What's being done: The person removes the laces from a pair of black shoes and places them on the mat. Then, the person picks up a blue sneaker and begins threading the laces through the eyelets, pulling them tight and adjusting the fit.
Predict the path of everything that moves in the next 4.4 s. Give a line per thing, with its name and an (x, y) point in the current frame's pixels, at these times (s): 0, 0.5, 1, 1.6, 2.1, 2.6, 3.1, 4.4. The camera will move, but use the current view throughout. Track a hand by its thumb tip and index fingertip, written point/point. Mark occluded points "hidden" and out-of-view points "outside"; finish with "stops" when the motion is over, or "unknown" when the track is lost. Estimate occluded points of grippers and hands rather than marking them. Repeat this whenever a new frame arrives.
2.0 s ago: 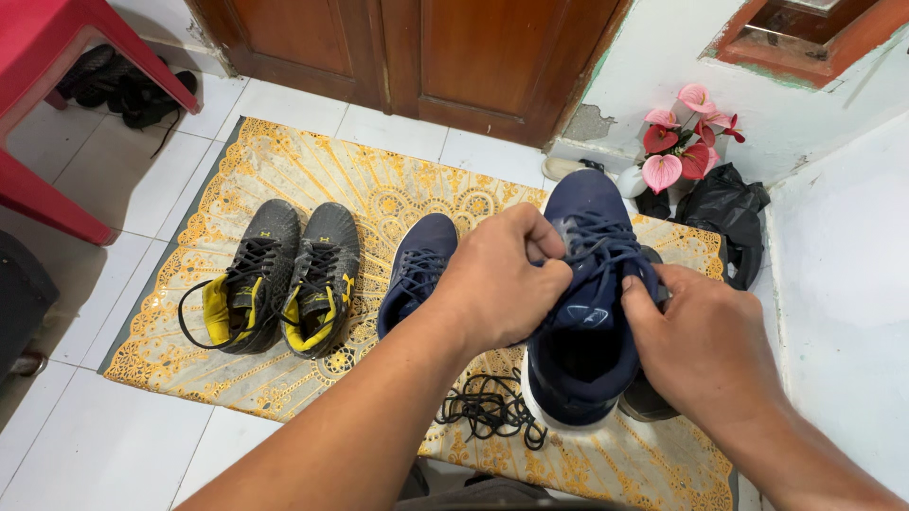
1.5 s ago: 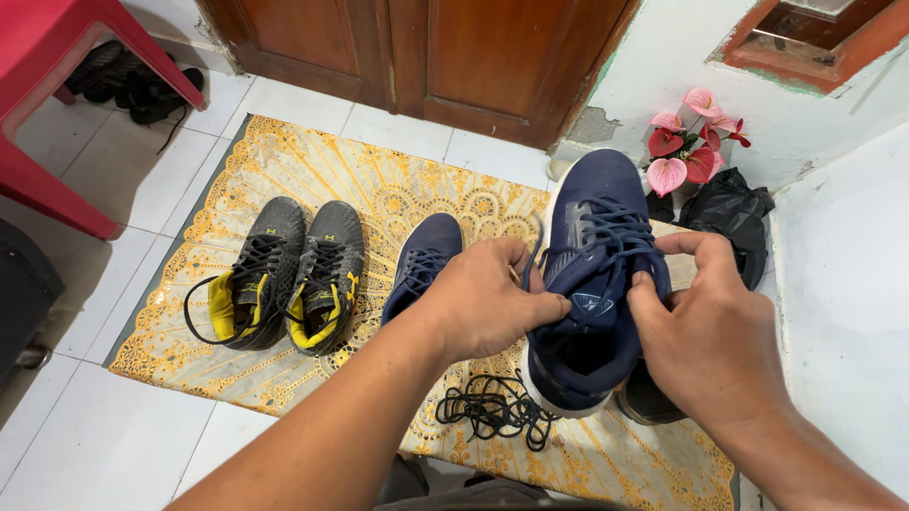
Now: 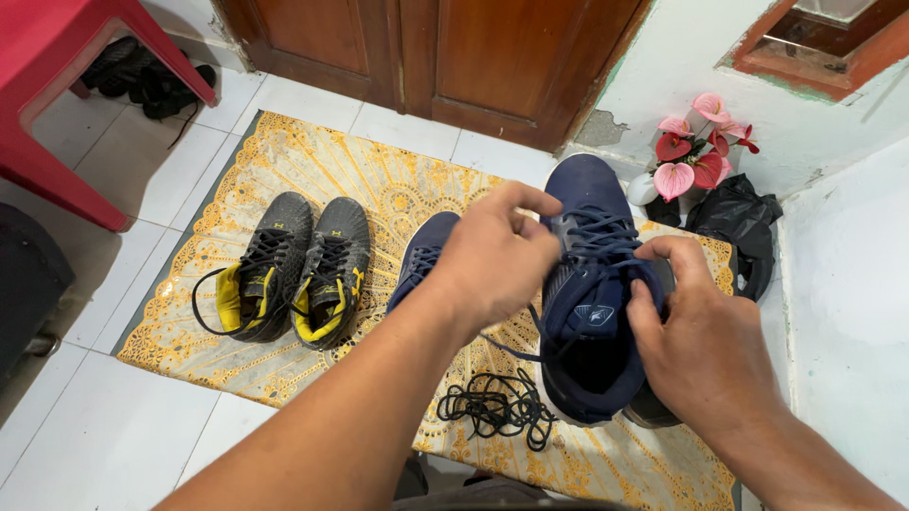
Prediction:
navy blue sneaker: (591, 284) (585, 284) (590, 288) (592, 287) (589, 272) (602, 269) (587, 262) (581, 274)
navy blue shoelace: (595, 243) (586, 241) (560, 241) (577, 247) (601, 231) (602, 220) (595, 228) (592, 235)
left hand: (547, 246)/(552, 219) (552, 233)/(553, 237) (454, 190)/(460, 204) (478, 224)/(462, 269) (566, 285)/(528, 287) (575, 273)/(556, 289) (549, 272)/(535, 282) (555, 272)/(531, 246)
right hand: (632, 288)/(645, 256) (629, 288)/(645, 257) (636, 291)/(651, 261) (635, 290)/(656, 255) (628, 281)/(649, 251) (591, 286)/(601, 258) (642, 266)/(645, 302) (617, 276)/(630, 277)

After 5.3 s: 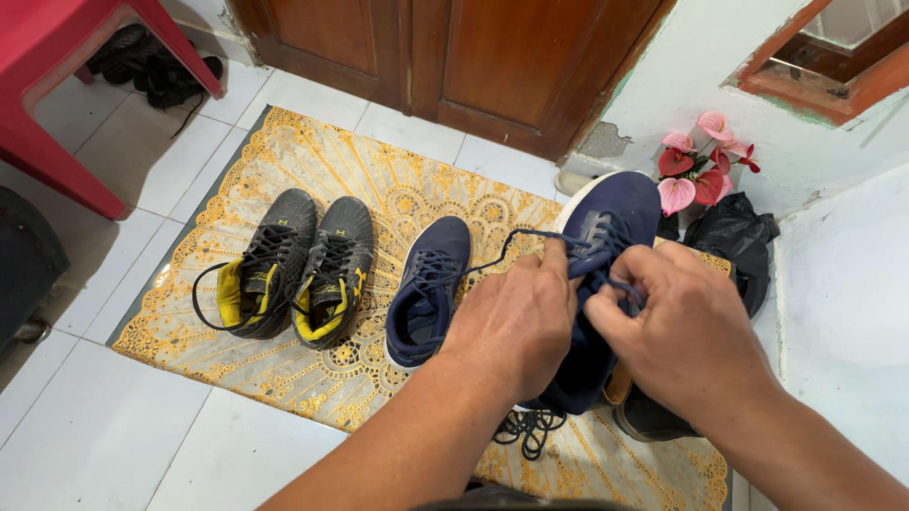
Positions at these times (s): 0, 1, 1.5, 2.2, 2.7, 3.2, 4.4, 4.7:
navy blue sneaker: (589, 281) (581, 300) (584, 303) (587, 304) (579, 296) (582, 292) (574, 274) (576, 277)
navy blue shoelace: (599, 250) (590, 262) (592, 271) (606, 261) (594, 267) (616, 275) (594, 245) (604, 253)
left hand: (571, 281)/(545, 271) (560, 296)/(540, 285) (556, 292)/(536, 261) (563, 293)/(548, 295) (555, 283)/(541, 285) (563, 283)/(551, 276) (550, 263)/(535, 270) (546, 269)/(535, 270)
right hand: (603, 295)/(628, 297) (594, 298)/(609, 277) (617, 302)/(608, 311) (613, 288)/(622, 274) (611, 310)/(621, 324) (684, 292)/(657, 293) (630, 288)/(633, 291) (689, 240)/(682, 256)

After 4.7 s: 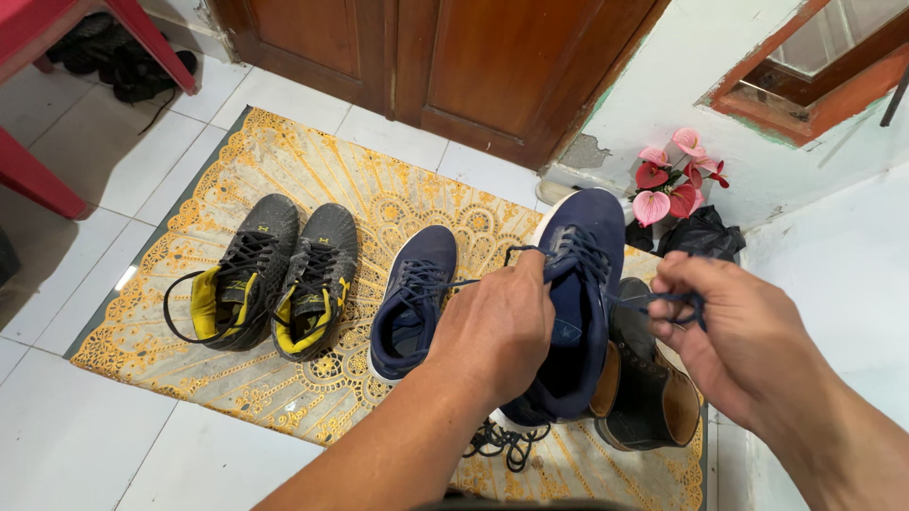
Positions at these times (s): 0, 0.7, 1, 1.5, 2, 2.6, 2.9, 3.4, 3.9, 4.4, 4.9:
navy blue sneaker: (571, 295) (579, 282) (581, 274) (587, 287) (572, 281) (526, 282) (509, 278) (498, 290) (496, 315) (504, 317) (507, 326)
navy blue shoelace: (594, 270) (580, 244) (584, 235) (588, 251) (586, 254) (535, 255) (519, 248) (505, 254) (505, 274) (509, 274) (517, 293)
left hand: (542, 287)/(529, 287) (546, 305)/(520, 265) (547, 312)/(520, 266) (551, 327)/(529, 282) (512, 308)/(497, 277) (472, 280)/(459, 278) (468, 292)/(443, 284) (468, 302)/(444, 252) (480, 305)/(504, 289) (480, 266)/(485, 261) (505, 326)/(494, 290)
right hand: (676, 260)/(669, 275) (581, 317)/(621, 300) (604, 333)/(662, 294) (591, 327)/(631, 376) (605, 348)/(587, 362) (565, 349)/(546, 333) (552, 343)/(570, 280) (535, 348)/(549, 285) (532, 352)/(543, 294) (545, 355)/(557, 301) (550, 357)/(560, 306)

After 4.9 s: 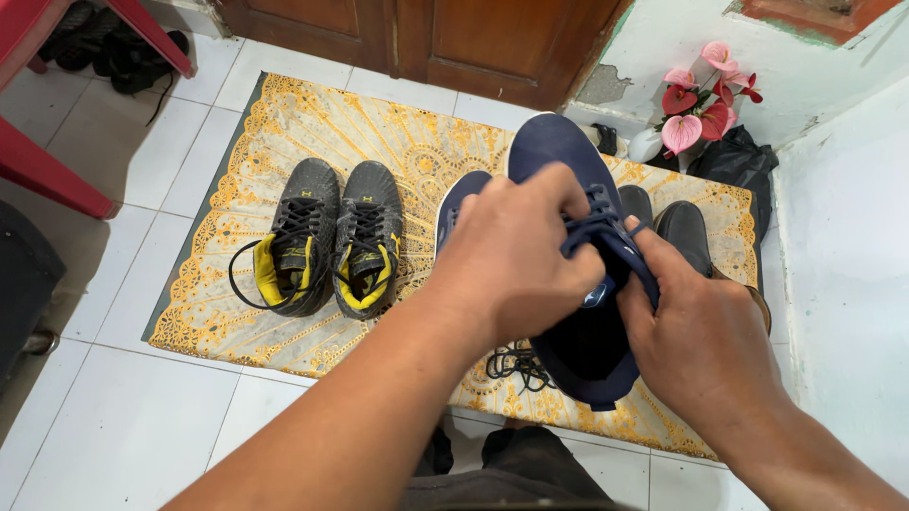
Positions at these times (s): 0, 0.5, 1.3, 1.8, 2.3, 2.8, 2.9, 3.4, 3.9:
navy blue sneaker: (575, 255) (589, 258) (581, 255) (573, 265) (575, 253) (562, 273) (560, 271) (567, 258) (562, 269)
navy blue shoelace: (592, 216) (607, 210) (606, 212) (598, 221) (596, 209) (576, 229) (574, 228) (573, 208) (586, 227)
left hand: (584, 250)/(567, 217) (594, 200)/(594, 216) (593, 157)/(591, 194) (609, 253)/(587, 259) (584, 170)/(578, 200) (595, 261)/(566, 261) (601, 249)/(583, 259) (586, 239)/(562, 241) (582, 242)/(585, 258)
right hand: (625, 279)/(629, 228) (641, 286)/(654, 251) (629, 286)/(646, 239) (621, 291)/(640, 248) (625, 284)/(653, 247) (611, 290)/(637, 263) (613, 289)/(637, 260) (616, 284)/(630, 251) (613, 292)/(620, 245)

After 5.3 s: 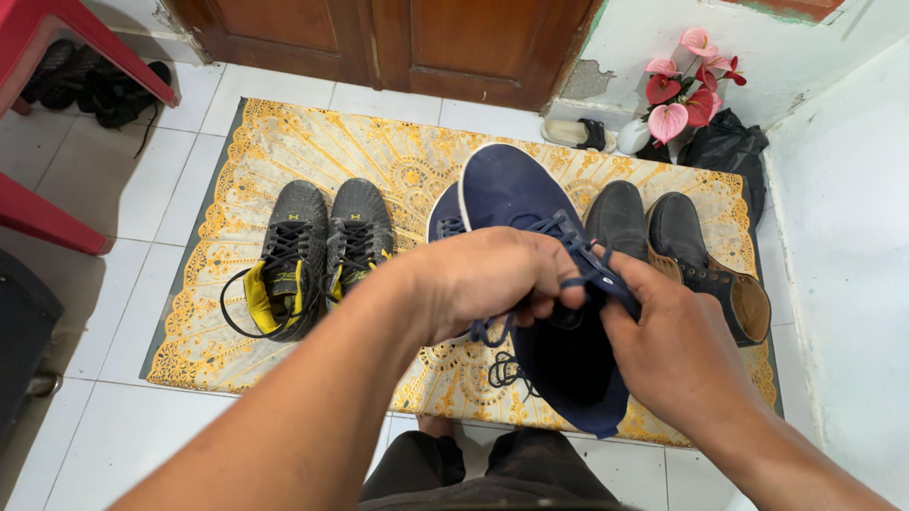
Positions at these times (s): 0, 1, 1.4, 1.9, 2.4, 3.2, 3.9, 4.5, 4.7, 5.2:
navy blue shoelace: (562, 253) (576, 247) (577, 227) (537, 218) (562, 218) (576, 238) (573, 236) (581, 237) (583, 239) (589, 244)
left hand: (560, 281)/(568, 301) (594, 256)/(585, 286) (603, 257)/(573, 283) (567, 259)/(558, 274) (585, 237)/(554, 253) (577, 256)/(567, 253) (580, 263)/(567, 265) (583, 254)/(563, 257) (594, 258)/(567, 252) (586, 266)/(568, 269)
right hand: (601, 296)/(600, 252) (610, 289)/(613, 239) (615, 297)/(609, 239) (588, 294)/(581, 238) (606, 288)/(598, 234) (597, 291)/(600, 239) (597, 290)/(586, 235) (597, 289)/(603, 232) (599, 286)/(607, 254) (611, 303)/(612, 273)

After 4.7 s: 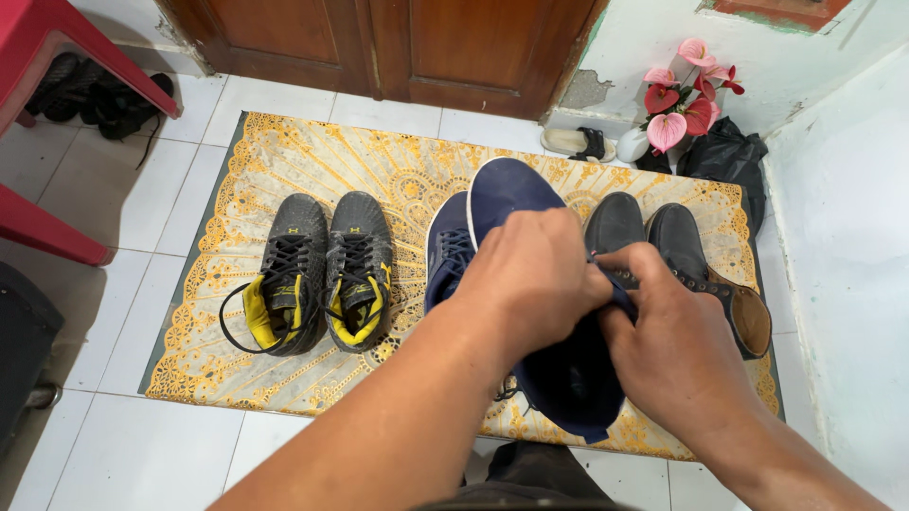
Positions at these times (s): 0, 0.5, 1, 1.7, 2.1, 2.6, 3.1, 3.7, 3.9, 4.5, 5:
navy blue sneaker: (551, 294) (553, 310) (551, 304) (588, 255) (606, 225) (633, 219) (645, 245) (665, 241) (668, 240) (684, 238) (689, 240)
navy blue shoelace: (583, 256) (589, 261) (591, 241) (593, 214) (617, 204) (646, 195) (664, 211) (678, 201) (686, 200) (726, 206) (699, 212)
left hand: (594, 276)/(567, 268) (586, 283)/(568, 285) (589, 287)/(569, 265) (564, 221)/(546, 221) (613, 259)/(606, 268) (602, 234)/(586, 236) (637, 243)/(624, 240) (645, 195)/(641, 202) (647, 191)/(650, 197) (684, 199)/(676, 199) (610, 192)/(621, 203)
right hand: (600, 303)/(608, 271) (612, 319)/(613, 289) (605, 309)/(617, 274) (641, 287)/(654, 250) (654, 275)/(668, 236) (680, 263)/(680, 227) (698, 269)/(689, 232) (721, 270)/(714, 237) (727, 269)/(720, 238) (748, 268)/(732, 243) (753, 267)/(744, 239)

